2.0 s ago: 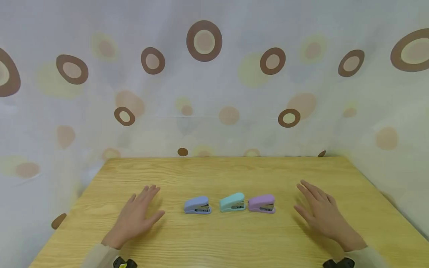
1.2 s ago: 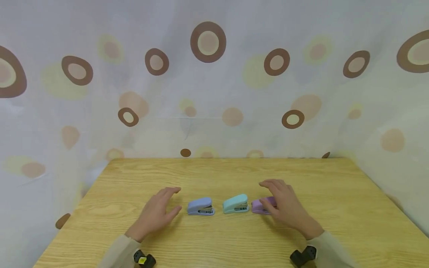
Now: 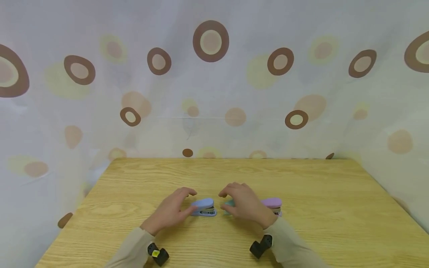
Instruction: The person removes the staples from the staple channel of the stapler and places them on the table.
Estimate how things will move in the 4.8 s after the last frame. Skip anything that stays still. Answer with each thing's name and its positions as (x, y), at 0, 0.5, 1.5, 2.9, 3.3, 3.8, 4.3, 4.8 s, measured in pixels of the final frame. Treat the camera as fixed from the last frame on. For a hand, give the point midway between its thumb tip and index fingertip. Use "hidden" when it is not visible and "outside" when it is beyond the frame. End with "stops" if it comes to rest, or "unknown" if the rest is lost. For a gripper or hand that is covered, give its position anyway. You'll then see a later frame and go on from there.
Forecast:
blue stapler: (204, 208) (204, 208) (205, 208) (200, 210) (198, 209) (193, 210) stops
mint green stapler: (228, 208) (228, 208) (228, 208) (228, 208) (228, 208) (228, 208) (228, 208) (243, 202)
left hand: (203, 197) (208, 198) (212, 202) (200, 199) (192, 201) (184, 203) (189, 202) (194, 204)
right hand: (225, 199) (220, 202) (220, 209) (218, 209) (219, 208) (218, 209) (215, 206) (210, 208)

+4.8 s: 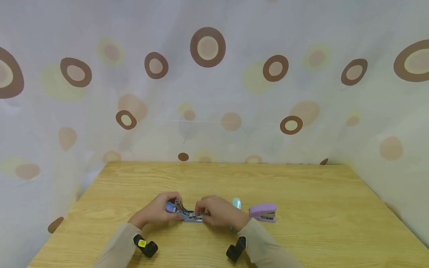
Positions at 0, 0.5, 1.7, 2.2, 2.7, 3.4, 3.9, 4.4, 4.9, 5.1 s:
strip of staples: hidden hidden (208, 214) (213, 223) (223, 253) (224, 263) stops
left hand: (189, 209) (187, 210) (187, 211) (186, 211) (187, 211) (189, 211) (191, 205) (207, 198) (225, 207) (233, 212)
right hand: (205, 213) (208, 213) (212, 210) (218, 220) (226, 251) (226, 260) (229, 243) (250, 201) (247, 200) (245, 201)

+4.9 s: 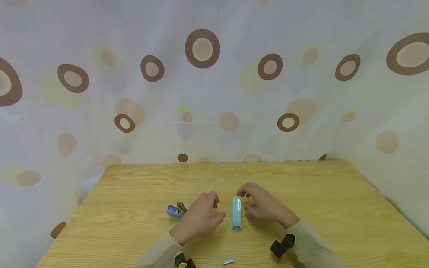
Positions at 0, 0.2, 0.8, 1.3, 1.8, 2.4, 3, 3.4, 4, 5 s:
mint green stapler: (237, 213) (237, 213) (238, 212) (237, 210) (236, 210) (235, 210) (232, 210) (230, 213) (226, 215) (222, 214)
left hand: (226, 206) (233, 210) (242, 205) (240, 206) (237, 205) (238, 205) (233, 201) (226, 204) (215, 207) (218, 207)
right hand: (247, 198) (245, 199) (244, 205) (246, 207) (246, 211) (246, 211) (246, 211) (245, 212) (244, 212) (237, 206)

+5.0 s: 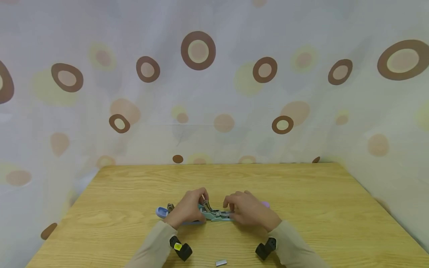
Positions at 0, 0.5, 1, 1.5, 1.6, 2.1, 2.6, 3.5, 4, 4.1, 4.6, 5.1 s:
strip of staples: hidden hidden hidden hidden hidden hidden (227, 216) (232, 248) (234, 259) stops
left hand: (212, 208) (218, 206) (220, 209) (220, 209) (220, 209) (220, 209) (220, 210) (220, 209) (220, 210) (220, 210) (223, 206) (234, 201)
right hand: (232, 208) (231, 214) (233, 213) (236, 212) (237, 211) (237, 209) (233, 211) (235, 245) (237, 254) (236, 254) (242, 225) (265, 199)

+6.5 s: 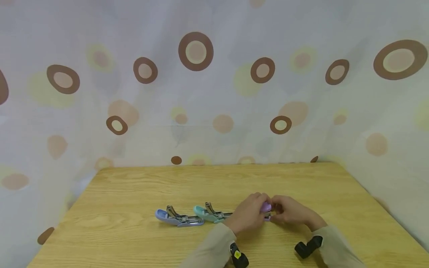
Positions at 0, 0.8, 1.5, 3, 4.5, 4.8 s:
purple stapler: (266, 211) (266, 211) (259, 211) (253, 214) (260, 216) (260, 216)
left hand: (269, 205) (271, 205) (262, 201) (245, 205) (255, 213) (254, 212)

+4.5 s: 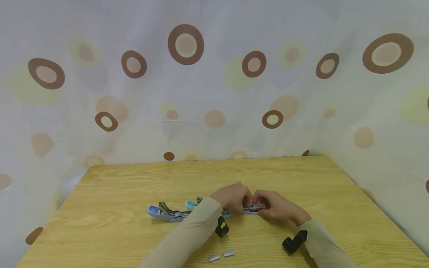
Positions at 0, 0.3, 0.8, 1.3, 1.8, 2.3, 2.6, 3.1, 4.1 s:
strip of staples: hidden hidden hidden hidden hidden hidden hidden (256, 217) (244, 239)
right hand: (258, 205) (258, 206) (258, 207) (260, 204) (261, 202) (262, 197) (261, 201) (259, 214) (247, 236)

